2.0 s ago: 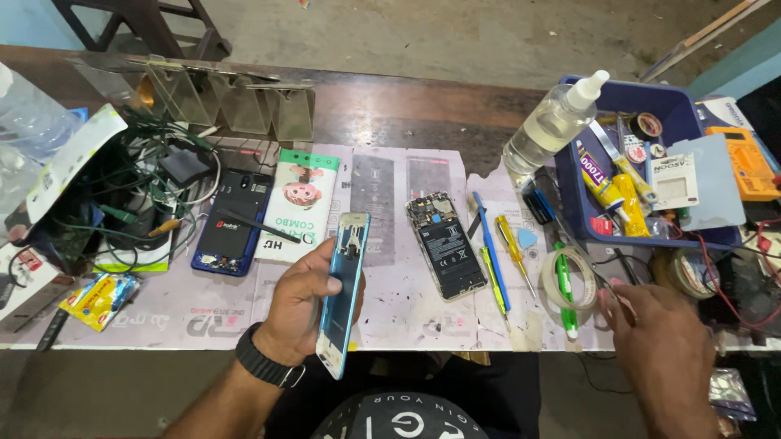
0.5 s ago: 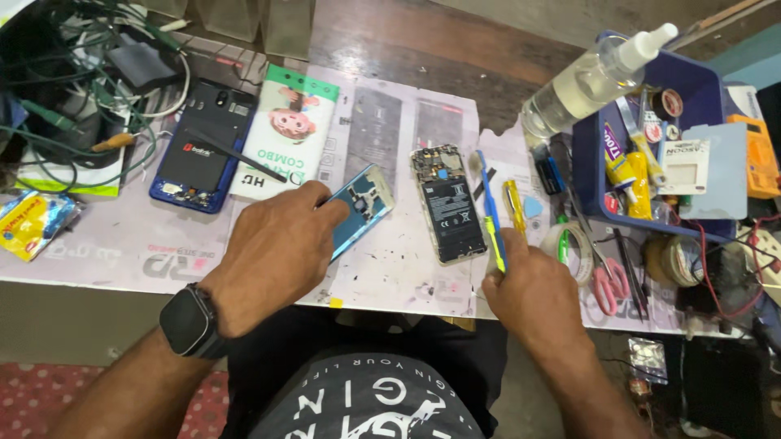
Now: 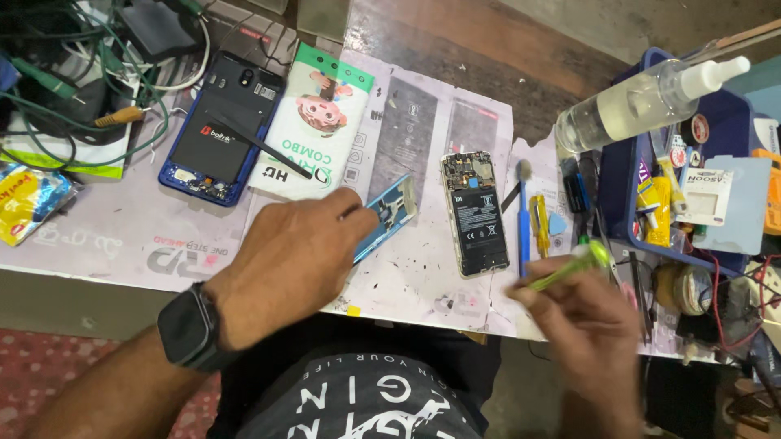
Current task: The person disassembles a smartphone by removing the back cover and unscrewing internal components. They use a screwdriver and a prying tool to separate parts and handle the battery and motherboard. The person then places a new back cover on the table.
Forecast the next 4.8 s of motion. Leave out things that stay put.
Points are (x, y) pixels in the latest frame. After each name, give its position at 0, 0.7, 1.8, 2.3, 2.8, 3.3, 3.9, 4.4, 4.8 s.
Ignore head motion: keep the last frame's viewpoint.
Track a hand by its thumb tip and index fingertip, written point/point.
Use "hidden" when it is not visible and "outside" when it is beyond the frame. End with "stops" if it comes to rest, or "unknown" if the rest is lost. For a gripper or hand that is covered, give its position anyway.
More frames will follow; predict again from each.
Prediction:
light blue phone back cover: (378, 219) (383, 217) (384, 212) (386, 213) (386, 211) (386, 211) (389, 214) (388, 210) (393, 207)
yellow-green precision screwdriver: (564, 272) (439, 295) (449, 282) (445, 276) (444, 280) (445, 278) (446, 276) (442, 278) (448, 274)
left hand: (344, 253)/(363, 230) (353, 235)/(376, 216) (345, 230)/(407, 152) (349, 230)/(410, 155) (352, 229)/(416, 151) (352, 228)/(414, 153) (350, 231)/(415, 157) (349, 228)/(416, 152) (355, 235)/(406, 159)
right hand: (527, 295)/(536, 257) (417, 280)/(423, 266) (424, 268)/(425, 254) (421, 264)/(424, 251) stops

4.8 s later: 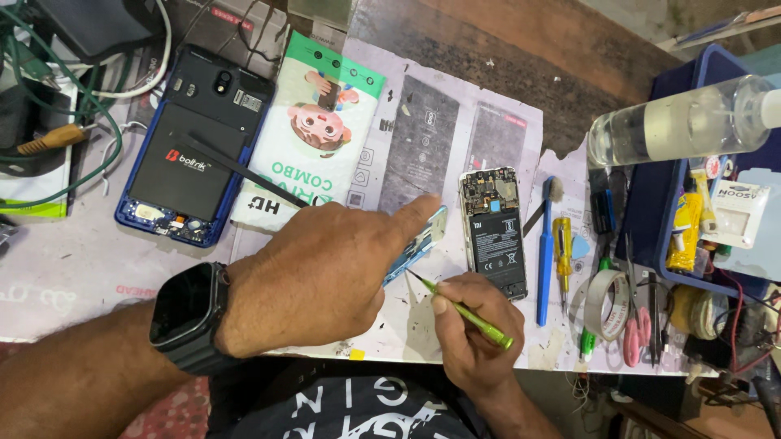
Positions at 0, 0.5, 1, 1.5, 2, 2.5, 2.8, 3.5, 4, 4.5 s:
light blue phone back cover: (412, 250) (406, 272) (399, 296) (397, 279) (400, 266) (402, 264) (402, 265) (401, 264) (405, 267) (397, 303)
yellow-green precision screwdriver: (464, 311) (459, 310) (446, 328) (450, 317) (447, 315) (447, 314) (447, 315) (447, 314) (447, 311) (441, 345)
left hand: (367, 282)/(430, 191) (366, 303)/(393, 216) (346, 308)/(384, 281) (348, 302)/(367, 265) (344, 306)/(372, 265) (345, 305)/(372, 266) (344, 301)/(371, 265) (345, 300)/(369, 265) (344, 298)/(369, 266) (333, 304)/(355, 266)
right hand: (440, 301)/(445, 292) (437, 301)/(440, 291) (431, 320)/(440, 311) (431, 311)/(442, 302) (427, 307)/(438, 298) (427, 306)/(438, 296) (428, 306)/(440, 298) (427, 307)/(438, 298) (428, 302)/(440, 293) (421, 334)/(433, 332)

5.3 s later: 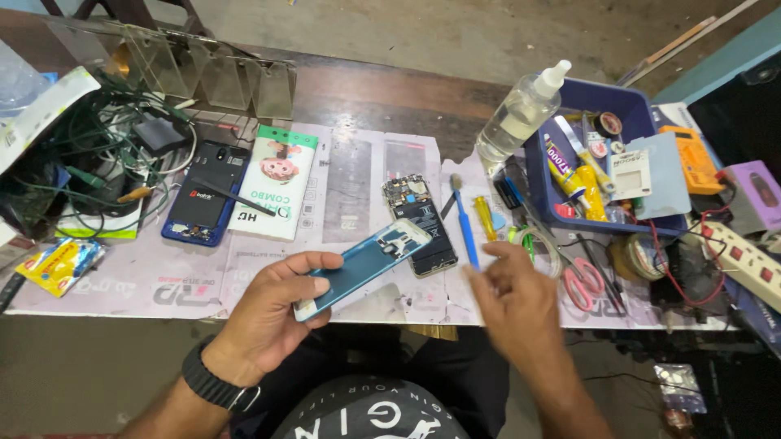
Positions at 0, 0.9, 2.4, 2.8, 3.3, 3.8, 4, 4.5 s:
light blue phone back cover: (361, 267) (364, 277) (293, 204) stops
opened phone with black Mi battery: (419, 217) (419, 217) (423, 222) (403, 244) (392, 263) (382, 266) stops
left hand: (320, 285)/(335, 267) (333, 292)/(351, 275) (338, 251)/(335, 221) (371, 298)/(372, 275) (361, 297)/(367, 274) (395, 354)/(395, 339) (489, 430)/(477, 414) outside/(300, 428)
right hand: (469, 272)/(485, 253) (376, 286)/(415, 221) (416, 269)/(448, 235) (393, 283)/(435, 228) (414, 285)/(420, 262) (444, 288)/(445, 275) (456, 283)/(439, 267) (508, 369)/(514, 360)

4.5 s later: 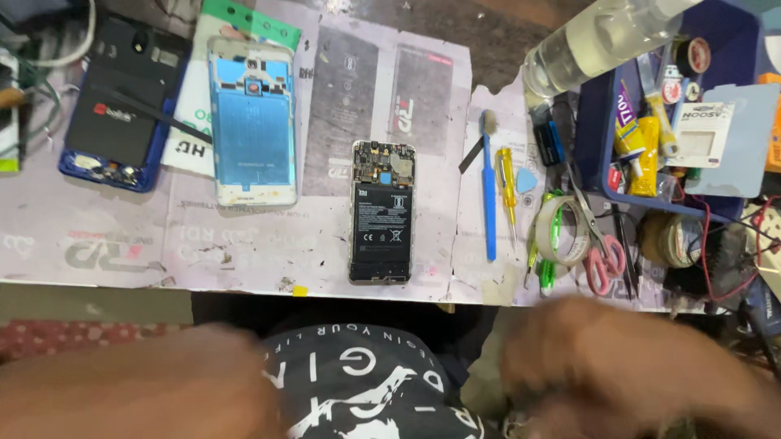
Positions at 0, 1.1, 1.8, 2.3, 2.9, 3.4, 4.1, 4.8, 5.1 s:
light blue phone back cover: (254, 123) (254, 123) (265, 104) (282, 88) stops
left hand: (290, 426)/(271, 399) (349, 261)/(340, 210) (286, 202)/(283, 192) (321, 246)/(317, 215) (333, 266)/(329, 218) (332, 264)/(328, 216) (332, 264)/(327, 216) (338, 260)/(335, 214) (337, 262)/(333, 217)
right hand: (532, 396)/(539, 380) (410, 262)/(415, 223) (388, 278)/(395, 217) (383, 276)/(391, 214) (381, 274)/(391, 214) (383, 270)/(394, 210) (388, 258)/(395, 214) (530, 199)/(539, 183) (471, 230)/(478, 216)

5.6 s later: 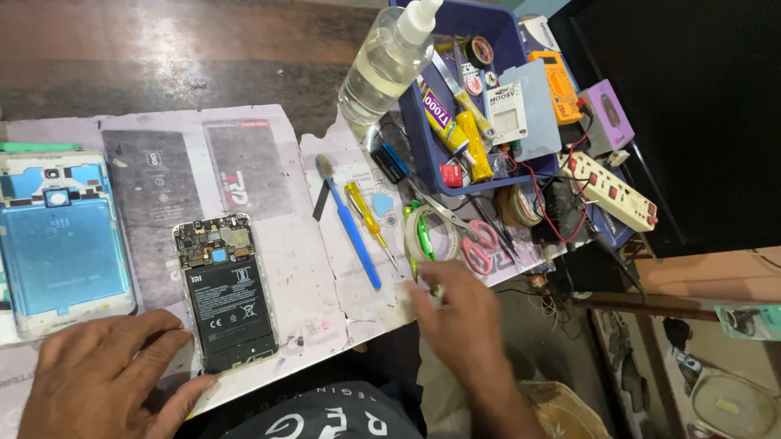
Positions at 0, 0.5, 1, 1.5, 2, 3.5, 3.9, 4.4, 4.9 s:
opened phone with black Mi battery: (225, 293) (225, 293) (225, 293) (225, 293) (225, 303) (225, 314) stops
green utility knife: (425, 240) (435, 253) (380, 275) (325, 237) (332, 249) (311, 287) (306, 286) (296, 291) (300, 285)
left hand: (199, 388)/(174, 340) (208, 384)/(185, 340) (182, 401)/(146, 370) (165, 337)/(140, 291) (189, 296)/(181, 245) (159, 270)/(182, 258) (160, 270)/(183, 258) (160, 271)/(183, 260) (156, 264)/(177, 246)
right hand: (410, 284)/(422, 270) (467, 281)/(476, 250) (383, 335)/(354, 307) (331, 274)/(301, 273) (329, 284)/(319, 258) (321, 305)/(322, 303) (316, 303)/(316, 303) (306, 306)/(307, 307) (309, 304)/(310, 303)

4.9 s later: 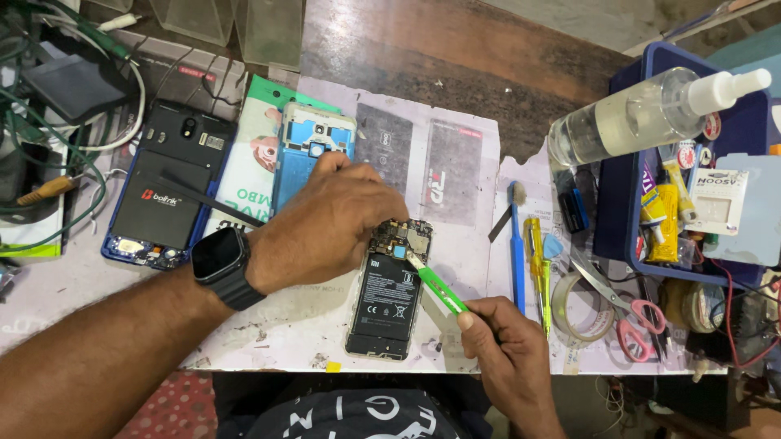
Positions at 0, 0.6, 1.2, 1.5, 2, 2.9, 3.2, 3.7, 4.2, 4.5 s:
opened phone with black Mi battery: (389, 289) (387, 288) (393, 293) (401, 280) (394, 311) (372, 306) (371, 306) (372, 309) (392, 318) (384, 323)
green utility knife: (441, 289) (432, 285) (511, 254) (493, 272) (465, 307) (449, 308) (451, 308) (452, 308) (479, 310) (475, 311)
left hand: (373, 231)/(397, 223) (365, 254)/(386, 229) (392, 304)/(383, 222) (427, 345)/(391, 247) (361, 330)/(398, 279) (390, 295)/(386, 277) (389, 295)/(386, 277) (392, 296)/(395, 278) (400, 323)/(421, 305) (400, 317)/(416, 307)
right hand: (465, 318)/(460, 316) (459, 317)/(455, 312) (530, 294)/(527, 281) (517, 308)/(511, 296) (488, 338)/(479, 331) (478, 336)/(468, 334) (480, 332)/(470, 336) (484, 332)/(474, 338) (506, 337)/(492, 333) (501, 338)/(488, 334)

